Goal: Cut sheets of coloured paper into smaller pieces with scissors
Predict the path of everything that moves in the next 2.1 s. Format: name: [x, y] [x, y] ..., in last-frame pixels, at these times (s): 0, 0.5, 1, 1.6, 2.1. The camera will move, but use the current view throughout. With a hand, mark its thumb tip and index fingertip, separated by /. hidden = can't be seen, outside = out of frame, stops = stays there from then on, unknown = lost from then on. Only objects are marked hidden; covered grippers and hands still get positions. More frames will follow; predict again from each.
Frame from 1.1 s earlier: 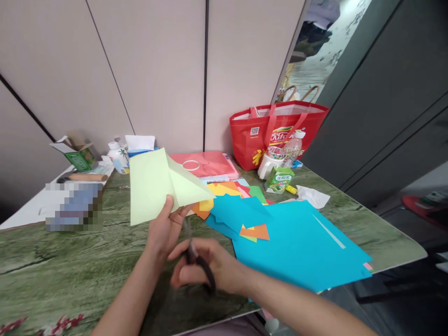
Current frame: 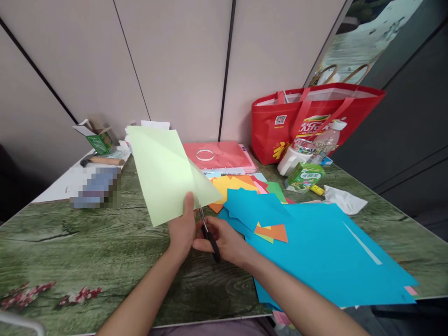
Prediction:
light green paper sheet: [168, 176] [177, 176] stops
black-handled scissors: [207, 231] [216, 224] [212, 228] stops
left hand: [191, 194]/[188, 195] [203, 196]/[196, 192] stops
right hand: [192, 252]/[199, 235] [200, 236]/[204, 226] [197, 238]/[199, 232] [198, 241]/[200, 230] [197, 243]/[200, 229]

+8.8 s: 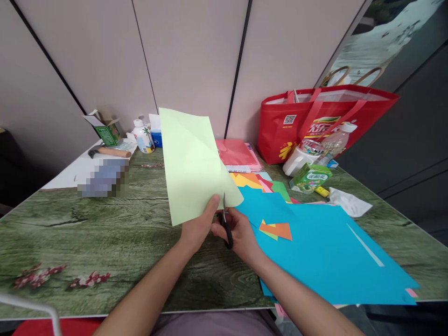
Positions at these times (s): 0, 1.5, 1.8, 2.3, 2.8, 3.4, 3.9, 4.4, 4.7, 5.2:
light green paper sheet: [196, 167] [201, 164] [201, 164] [200, 164] [200, 164] [208, 162] stops
left hand: [215, 196]/[206, 188] [219, 200]/[208, 189] [219, 199]/[208, 189] [219, 200]/[209, 189] [218, 200]/[215, 196] [222, 203]/[214, 193] [222, 203]/[214, 193] [222, 202]/[216, 198] [222, 203]/[218, 201] [223, 202]/[216, 195]
right hand: [208, 229]/[214, 216] [208, 227]/[220, 221] [209, 226]/[218, 218] [209, 225]/[218, 218] [209, 225]/[216, 218] [211, 223]/[221, 220] [212, 221]/[223, 223] [211, 221]/[224, 224] [211, 220]/[225, 225] [213, 219]/[223, 221]

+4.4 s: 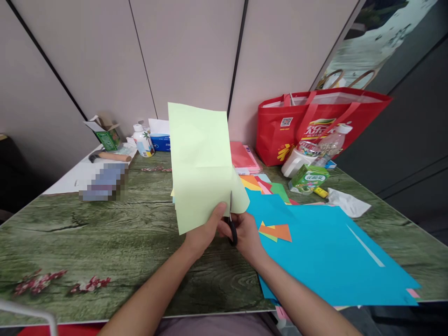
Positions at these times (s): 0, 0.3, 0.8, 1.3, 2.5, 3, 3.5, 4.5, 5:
light green paper sheet: [204, 166] [203, 166] [206, 166] [212, 165] [210, 168] [207, 168] [194, 172] [227, 185] [219, 188]
black-handled scissors: [230, 218] [231, 218] [231, 217] [232, 215] [232, 216] [229, 216] [243, 207] [264, 201] [261, 203]
left hand: [221, 205]/[216, 201] [221, 205]/[218, 203] [222, 204]/[215, 198] [223, 205]/[213, 193] [221, 204]/[217, 200] [216, 200]/[210, 193] [204, 189]/[194, 178] unknown
right hand: [211, 223]/[223, 226] [211, 222]/[224, 227] [213, 221]/[222, 223] [215, 223]/[220, 212] [215, 221]/[226, 219] [212, 226]/[219, 216] [235, 213]/[230, 206] [255, 191]/[261, 188] [249, 193]/[253, 190]

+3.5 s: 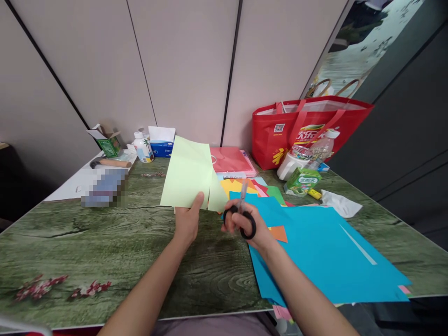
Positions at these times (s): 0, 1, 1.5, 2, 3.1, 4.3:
light green paper sheet: [193, 176] [225, 189] [217, 192] [235, 169] [187, 167] [194, 164]
black-handled scissors: [239, 209] [261, 204] [257, 205] [268, 203] [218, 223] [225, 219]
right hand: [231, 215]/[227, 209] [252, 194]/[258, 191] [246, 196]/[250, 193] [257, 186]/[256, 183] [209, 238]/[214, 218] [214, 227]/[216, 219]

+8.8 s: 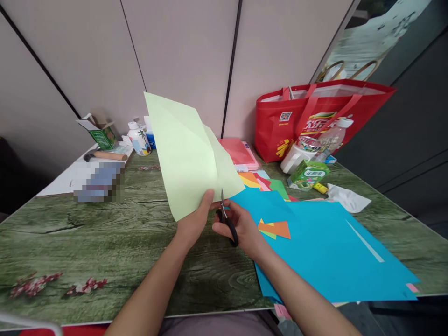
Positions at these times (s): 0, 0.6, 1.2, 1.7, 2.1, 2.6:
light green paper sheet: [192, 158] [192, 159] [193, 159] [190, 157] [195, 152] [200, 161]

